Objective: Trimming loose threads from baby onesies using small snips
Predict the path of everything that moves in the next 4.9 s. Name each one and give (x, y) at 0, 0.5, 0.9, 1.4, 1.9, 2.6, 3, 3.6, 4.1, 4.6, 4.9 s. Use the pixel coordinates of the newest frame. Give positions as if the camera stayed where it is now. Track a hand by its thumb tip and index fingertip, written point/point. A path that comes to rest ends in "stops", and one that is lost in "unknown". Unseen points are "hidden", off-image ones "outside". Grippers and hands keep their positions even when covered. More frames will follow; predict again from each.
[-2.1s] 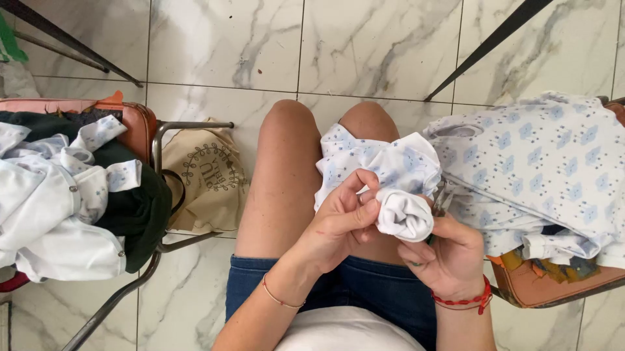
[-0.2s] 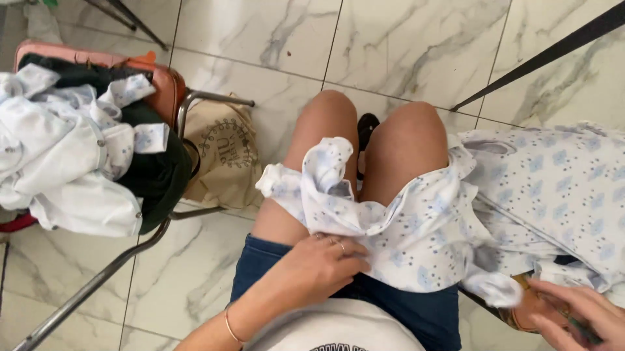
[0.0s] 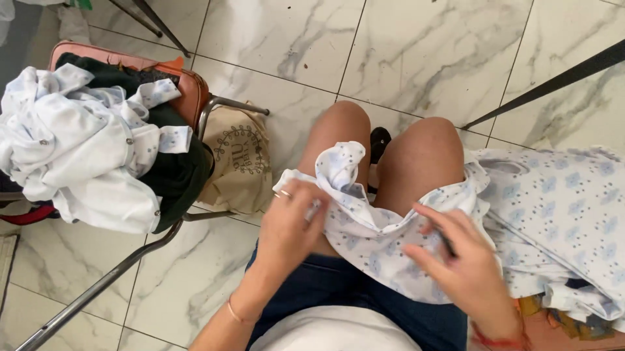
white onesie with blue cloud print: (395, 239) (376, 227) (373, 224) (372, 225) (372, 227) (377, 223) (399, 237) (399, 206) (413, 214) (412, 223) (412, 223)
green-handled thread snips: (445, 241) (386, 224) (394, 222) (394, 218) (392, 220) (381, 212) (446, 227) (421, 230) (461, 232) (456, 220) (454, 216)
left hand: (320, 207)/(322, 201) (287, 174)/(291, 170) (268, 148)/(268, 160) (291, 206)/(277, 184) (250, 219)/(242, 216) (254, 202)/(253, 185) (340, 215)/(355, 204) (373, 249)/(374, 201) (383, 213)/(381, 218) (390, 222)/(387, 199) (380, 215)/(377, 212)
right hand: (406, 251)/(413, 206) (362, 227)/(365, 216) (369, 219)/(372, 210) (369, 214)/(373, 212) (368, 216)/(372, 214) (343, 224)/(366, 195) (427, 243)/(422, 241) (381, 221)/(397, 213) (435, 219)/(431, 229) (432, 213)/(434, 232) (431, 212)/(434, 233)

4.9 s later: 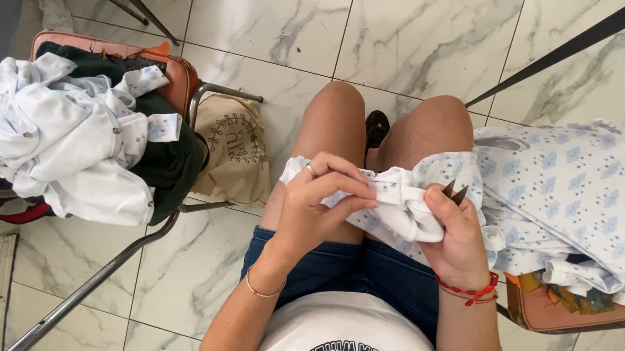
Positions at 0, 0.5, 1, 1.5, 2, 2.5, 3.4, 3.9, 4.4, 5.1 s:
white onesie with blue cloud print: (408, 205) (407, 204) (410, 199) (410, 198) (415, 198) (418, 203) (413, 198) (424, 194) (434, 194) (430, 195)
green-handled thread snips: (452, 196) (452, 195) (457, 193) (456, 191) (452, 187) (473, 196) (451, 197) (488, 218) (425, 228) (426, 230)
left hand: (375, 198)/(371, 194) (380, 186)/(381, 185) (307, 113)/(309, 116) (357, 154)/(354, 169) (399, 207)/(400, 175) (393, 200)/(387, 212) (377, 230)/(395, 207) (403, 215)/(398, 214) (414, 218)/(384, 219) (414, 226)/(404, 216)
right hand: (428, 193)/(432, 215) (431, 192)/(422, 209) (435, 189)/(430, 207) (433, 188)/(429, 207) (432, 183)/(425, 204) (444, 195)/(436, 199) (420, 190)/(421, 193) (490, 228)/(461, 219) (429, 234)/(419, 245) (424, 239)/(424, 239)

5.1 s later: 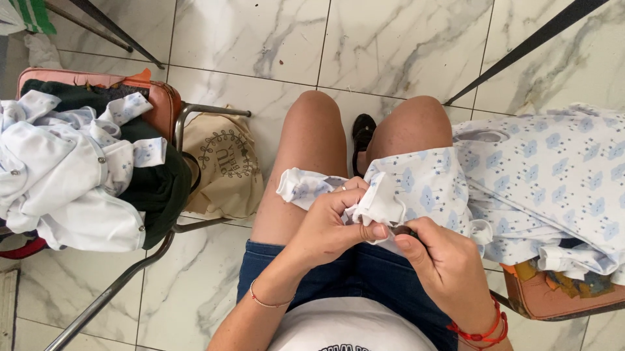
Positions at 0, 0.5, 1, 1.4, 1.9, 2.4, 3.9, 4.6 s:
green-handled thread snips: (405, 232) (433, 247) (530, 240) (441, 247) (485, 236) (446, 243) (400, 230) (400, 232)
left hand: (388, 230)/(381, 220) (388, 230)/(372, 230) (395, 237)/(378, 229) (397, 237)/(376, 228) (394, 235)/(390, 231) (392, 230)/(382, 228) (366, 210)/(371, 216) (393, 215)/(372, 217)
right hand: (402, 241)/(405, 241) (396, 233)/(395, 224) (491, 206)/(496, 209) (405, 231)/(403, 229) (442, 224)/(449, 200) (420, 230)/(416, 229) (403, 239)/(404, 248) (401, 241)/(399, 249)

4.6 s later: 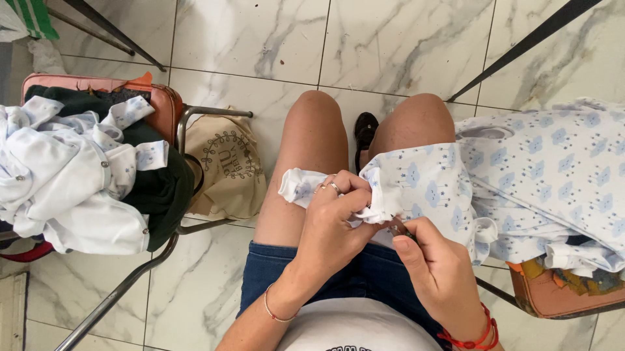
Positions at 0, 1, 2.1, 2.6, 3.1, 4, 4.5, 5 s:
white onesie with blue cloud print: (408, 193) (407, 200) (418, 197) (413, 194) (417, 200) (415, 194) (422, 194) (426, 189)
green-handled thread snips: (401, 230) (482, 223) (467, 245) (455, 255) (480, 230) (458, 241) (467, 216) (437, 262)
left hand: (393, 213)/(372, 215) (398, 234)/(388, 212) (414, 231)/(414, 228) (407, 232)/(408, 233) (417, 248)/(413, 229) (417, 218)/(416, 215) (413, 210)/(414, 211) (420, 217)/(421, 218)
right hand: (402, 240)/(400, 247) (448, 208)/(447, 216) (455, 257)/(478, 255) (441, 263)/(474, 260) (448, 249)/(454, 216) (423, 230)/(427, 227) (451, 217)/(439, 206) (442, 244)/(423, 267)

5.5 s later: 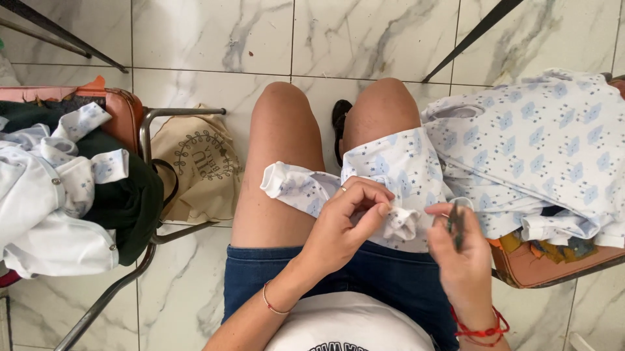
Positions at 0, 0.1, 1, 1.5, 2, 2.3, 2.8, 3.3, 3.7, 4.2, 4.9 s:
white onesie with blue cloud print: (395, 185) (393, 185) (390, 195) (385, 194) (387, 190) (387, 190) (388, 189) (390, 187) (395, 188) stops
green-handled thread snips: (455, 226) (435, 227) (421, 290) (431, 287) (436, 277) (455, 229) (473, 209) (412, 246) (416, 198) (429, 193) (465, 173)
left hand: (384, 206)/(386, 210) (398, 223)/(394, 205) (366, 199)/(375, 207) (303, 132)/(316, 135) (363, 211)/(366, 206) (358, 187)/(350, 168) (371, 204)/(367, 195) (365, 194)/(359, 185) (374, 201)/(365, 189) (373, 200)/(365, 187) (358, 193)/(363, 181)
right hand: (431, 223)/(425, 215) (400, 227)/(405, 223) (393, 245)/(395, 250) (399, 248)/(401, 247) (399, 236)/(403, 239) (409, 221)/(409, 227) (451, 207)/(420, 195) (421, 223)/(393, 224) (424, 203)/(400, 220) (438, 194)/(418, 223) (447, 172)/(441, 201)

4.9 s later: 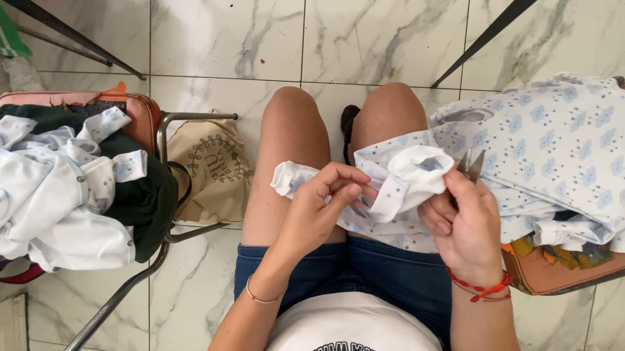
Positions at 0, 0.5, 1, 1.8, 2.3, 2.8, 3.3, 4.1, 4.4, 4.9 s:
white onesie with blue cloud print: (400, 185) (424, 177) (372, 162) (398, 167) (394, 181) (398, 176) (403, 171) (410, 170) (413, 168) (410, 173)
green-handled thread snips: (468, 171) (575, 207) (391, 222) (423, 214) (431, 207) (462, 225) (420, 219) (430, 210) (417, 197) (460, 184)
left hand: (364, 190)/(369, 178) (292, 189)/(310, 198) (312, 204)/(299, 180) (361, 197)/(340, 190) (324, 221)/(338, 233) (363, 215)/(359, 220) (381, 207)/(373, 215) (385, 196)/(379, 195) (389, 198)/(383, 197) (380, 197)/(376, 197)
right hand: (451, 169)/(444, 198) (611, 172)/(568, 164) (339, 225)/(361, 174) (385, 192)/(409, 176) (418, 213)/(388, 231) (421, 205)/(410, 203) (422, 203)/(403, 197) (426, 216)/(419, 202) (412, 206)/(410, 201) (451, 196)/(438, 188)

